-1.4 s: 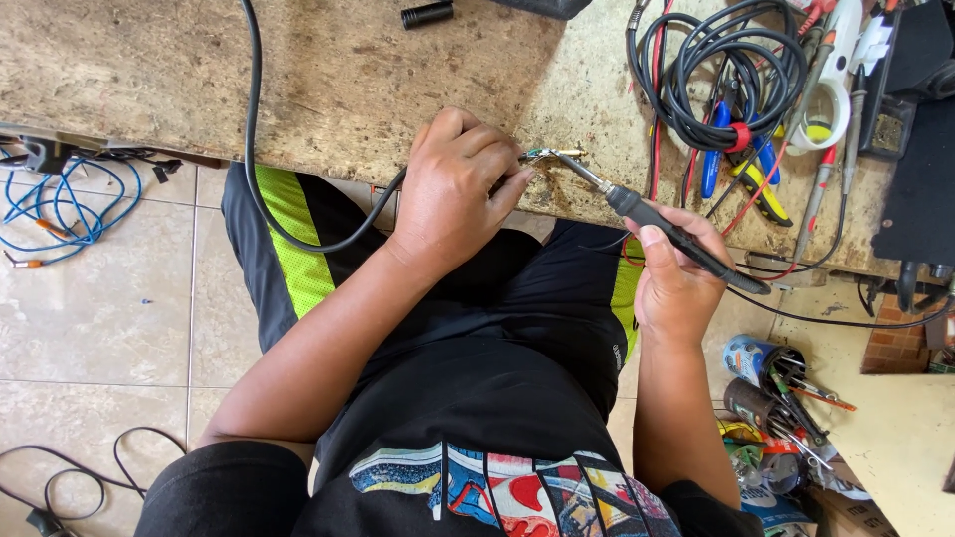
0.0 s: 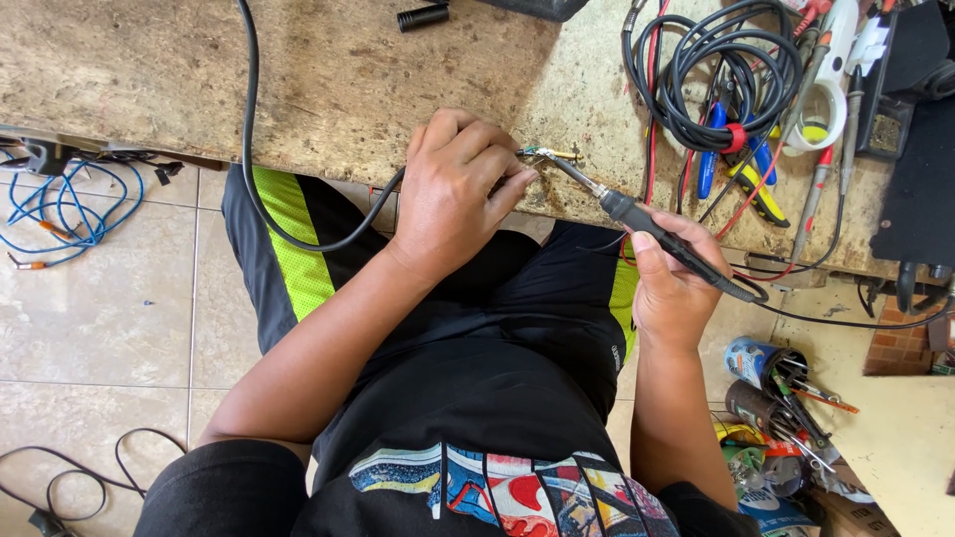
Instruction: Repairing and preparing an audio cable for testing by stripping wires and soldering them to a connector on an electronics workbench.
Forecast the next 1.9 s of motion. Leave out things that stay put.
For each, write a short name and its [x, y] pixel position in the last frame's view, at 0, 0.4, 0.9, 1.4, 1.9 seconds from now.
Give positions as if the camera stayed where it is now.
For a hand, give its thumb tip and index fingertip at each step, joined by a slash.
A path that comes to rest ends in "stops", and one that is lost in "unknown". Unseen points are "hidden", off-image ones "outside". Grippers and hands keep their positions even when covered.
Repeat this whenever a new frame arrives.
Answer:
left hand: [535, 169]/[512, 178] [516, 189]/[510, 182] [519, 155]/[514, 155] stops

